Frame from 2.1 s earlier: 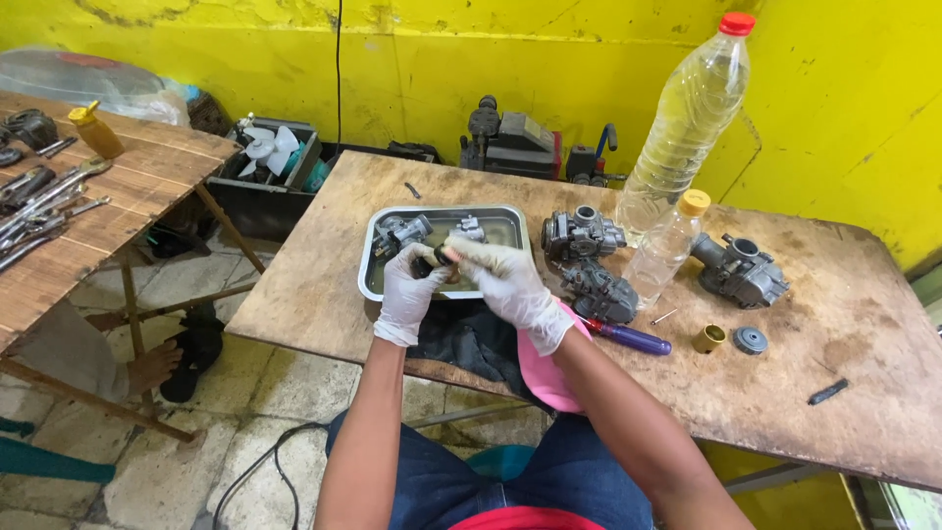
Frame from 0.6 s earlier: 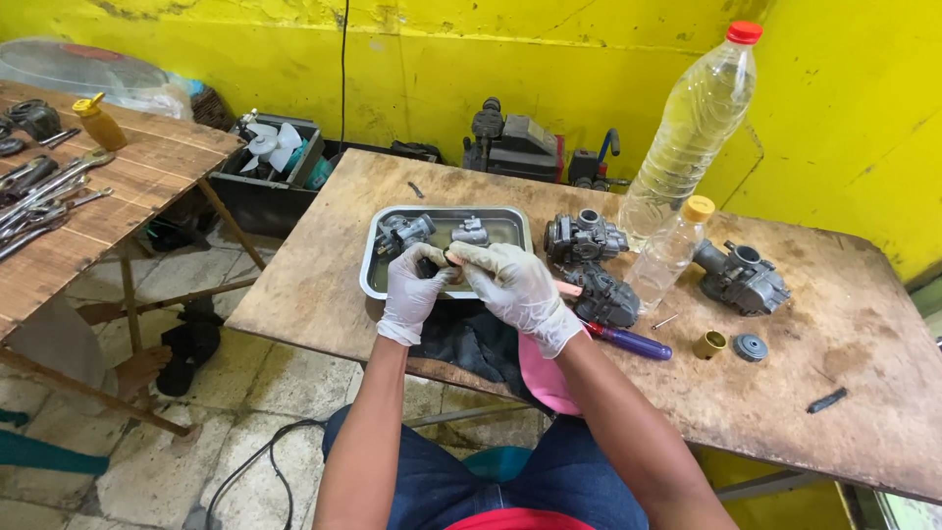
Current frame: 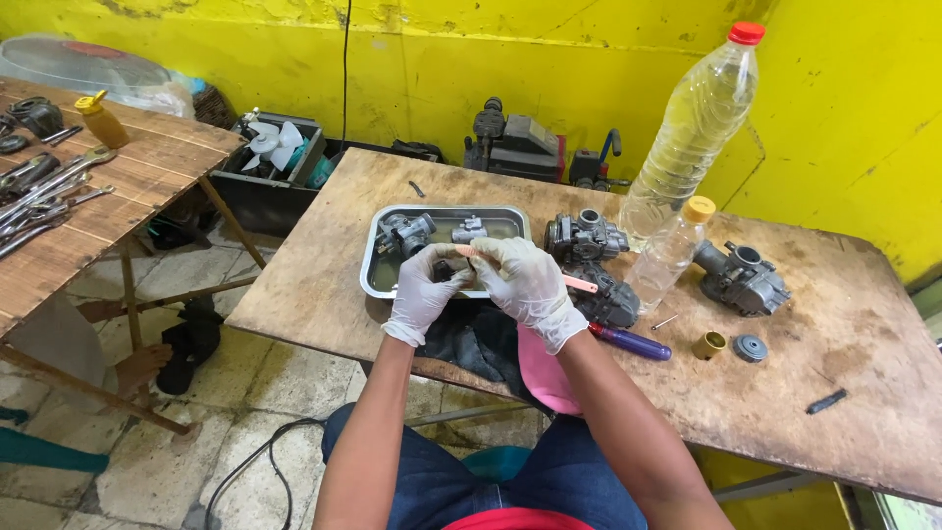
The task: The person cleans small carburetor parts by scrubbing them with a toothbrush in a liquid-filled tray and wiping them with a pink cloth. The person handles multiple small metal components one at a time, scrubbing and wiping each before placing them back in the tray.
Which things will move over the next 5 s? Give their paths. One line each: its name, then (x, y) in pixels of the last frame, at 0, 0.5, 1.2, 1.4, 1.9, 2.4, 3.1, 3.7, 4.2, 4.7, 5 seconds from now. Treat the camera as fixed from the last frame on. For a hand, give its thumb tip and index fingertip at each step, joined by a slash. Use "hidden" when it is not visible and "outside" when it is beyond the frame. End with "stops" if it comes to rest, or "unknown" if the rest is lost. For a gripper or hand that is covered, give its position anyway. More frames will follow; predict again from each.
left hand: (478, 267)/(464, 247) (470, 261)/(460, 249) (465, 269)/(443, 221) (461, 274)/(445, 225) (460, 271)/(442, 229) (470, 278)/(457, 233) (468, 276)/(455, 234) (458, 263)/(452, 240) (459, 263)/(463, 245) (453, 255)/(471, 251) (430, 245)/(452, 249)

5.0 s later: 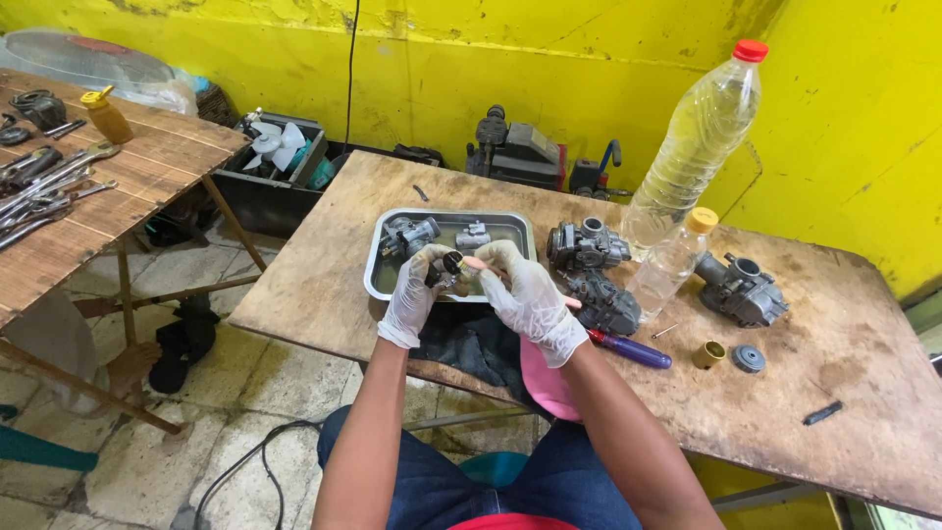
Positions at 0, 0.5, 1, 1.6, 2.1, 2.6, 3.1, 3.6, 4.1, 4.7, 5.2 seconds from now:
pink toothbrush: (521, 284) (517, 289) (528, 286) (529, 324) (512, 342) stops
small black carburetor cap: (447, 265) (446, 261) (443, 259) (440, 256) (445, 256) (449, 253) (486, 250) (485, 256) (496, 255) (509, 255) (509, 255)
left hand: (438, 249)/(459, 253) (432, 252)/(443, 252) (426, 248)/(446, 251) (420, 242)/(446, 248) (416, 242)/(434, 247) (402, 243)/(451, 234) (413, 237)/(441, 223) (413, 238)/(441, 225) (417, 240)/(442, 226) (444, 239)/(445, 222) (494, 245)/(492, 233)
right hand: (478, 271)/(474, 252) (464, 281)/(457, 273) (477, 272)/(471, 261) (480, 319)/(488, 319) (463, 304)/(463, 293) (471, 261)/(464, 254) (500, 257)/(507, 258) (495, 272)/(504, 264) (489, 263)/(493, 253) (529, 310)/(538, 303) (537, 317)/(540, 305)

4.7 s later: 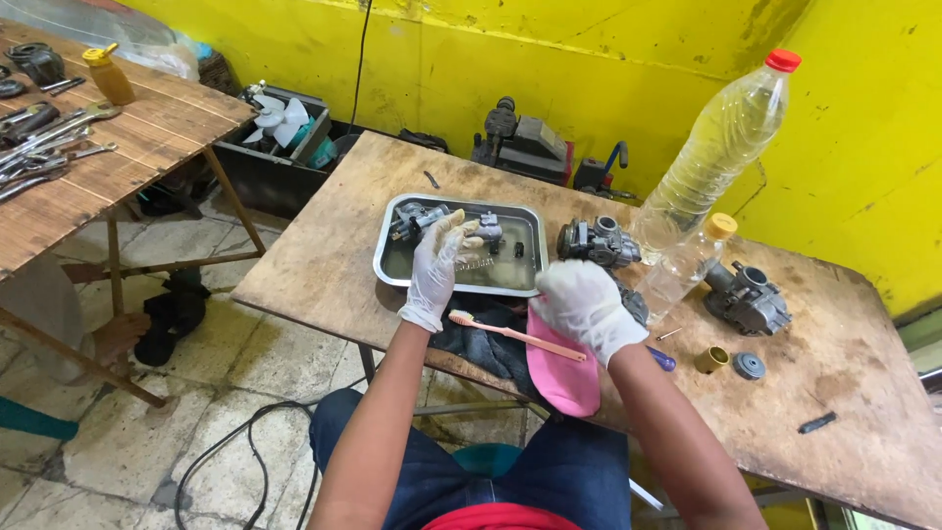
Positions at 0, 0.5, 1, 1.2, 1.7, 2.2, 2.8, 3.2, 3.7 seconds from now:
left hand: (459, 229)/(460, 211) (505, 238)/(503, 226) (507, 238)/(497, 240) (523, 245)/(503, 243) (506, 260)/(507, 250) (513, 247)/(510, 239) (505, 255)/(515, 245) (516, 253)/(522, 238) (525, 273)/(524, 239)

